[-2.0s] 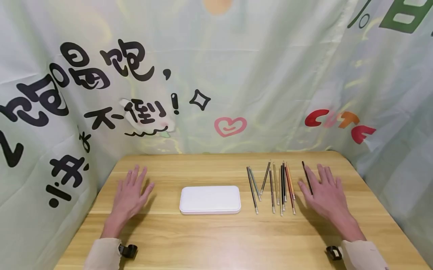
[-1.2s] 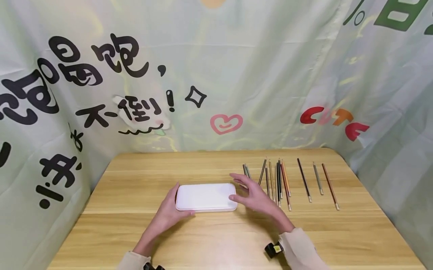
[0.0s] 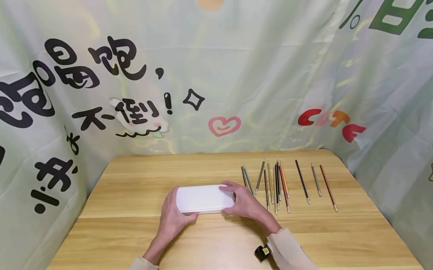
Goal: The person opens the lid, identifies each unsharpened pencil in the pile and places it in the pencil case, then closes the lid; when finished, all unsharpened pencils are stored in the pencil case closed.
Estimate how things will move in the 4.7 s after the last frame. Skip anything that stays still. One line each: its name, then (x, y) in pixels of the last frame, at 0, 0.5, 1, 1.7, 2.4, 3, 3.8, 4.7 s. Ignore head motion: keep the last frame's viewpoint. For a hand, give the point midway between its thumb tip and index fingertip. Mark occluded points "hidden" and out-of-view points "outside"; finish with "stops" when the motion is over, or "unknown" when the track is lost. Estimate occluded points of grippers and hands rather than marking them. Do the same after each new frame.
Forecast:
white pencil case: (206, 199) (205, 199) (203, 200) (204, 191) (204, 193) (204, 190) stops
right hand: (224, 201) (224, 200) (226, 192) (232, 165) (231, 169) (235, 165) (297, 165) (332, 183)

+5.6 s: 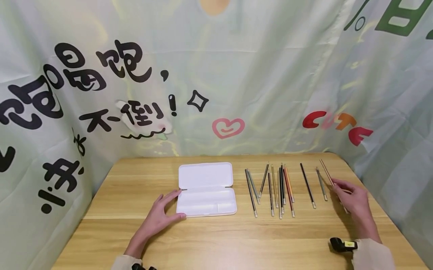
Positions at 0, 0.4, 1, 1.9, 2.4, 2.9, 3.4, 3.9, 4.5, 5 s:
red pencil: (334, 185) (321, 180) (296, 180) (250, 184) (224, 184) (206, 192) (206, 199) stops
right hand: (336, 184) (324, 181) (303, 182) (258, 187) (231, 186) (213, 194) (212, 198) (230, 188) (281, 172) (308, 172)

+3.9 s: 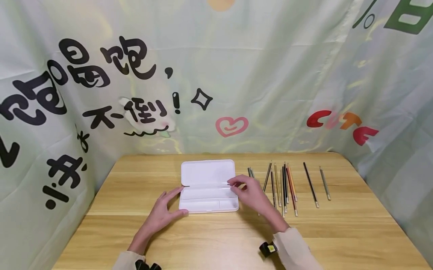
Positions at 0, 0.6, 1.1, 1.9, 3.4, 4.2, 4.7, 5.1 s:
dark navy pencil: (311, 184) (311, 184) (311, 184) (309, 184) (266, 179) (222, 182) (209, 191) (209, 197)
right hand: (233, 187) (284, 171) (312, 172) (314, 185) (275, 183) (233, 184) (221, 192) (219, 194)

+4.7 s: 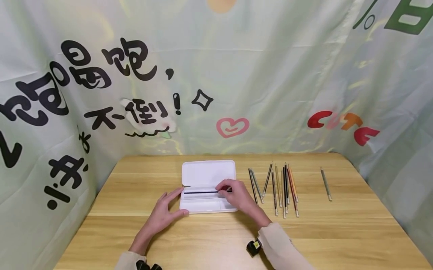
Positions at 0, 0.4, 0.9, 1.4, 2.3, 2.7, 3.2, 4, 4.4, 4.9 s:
red striped pencil: (293, 193) (293, 193) (293, 193) (293, 193) (293, 192) (296, 192) (297, 189) (269, 185) (248, 188) (219, 185)
orange pencil: (293, 182) (293, 182) (293, 182) (293, 182) (294, 182) (304, 187) stops
right hand: (221, 192) (219, 195) (231, 187) (265, 179) (295, 188) (298, 189) (301, 187) (274, 188) (256, 192) (231, 187)

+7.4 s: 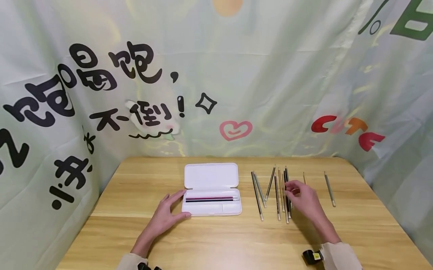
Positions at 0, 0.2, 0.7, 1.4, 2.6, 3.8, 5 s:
black pencil: (288, 194) (287, 194) (288, 195) (283, 186) (229, 187) (211, 196) (211, 196)
black sharpened pencil: (289, 187) (289, 187) (297, 191) stops
right hand: (289, 190) (291, 193) (292, 196) (289, 189) (243, 190) (232, 191) (283, 197)

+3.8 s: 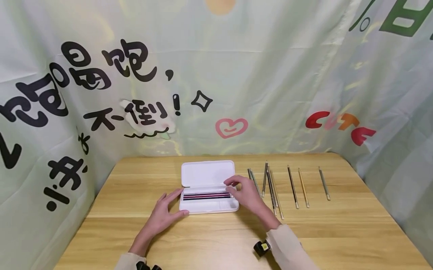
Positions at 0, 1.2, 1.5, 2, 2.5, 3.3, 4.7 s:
yellow and black pencil: (277, 194) (276, 194) (279, 194) (281, 193) (279, 186) (248, 188) (208, 191)
right hand: (229, 187) (280, 192) (282, 193) (286, 192) (284, 189) (255, 191) (220, 189)

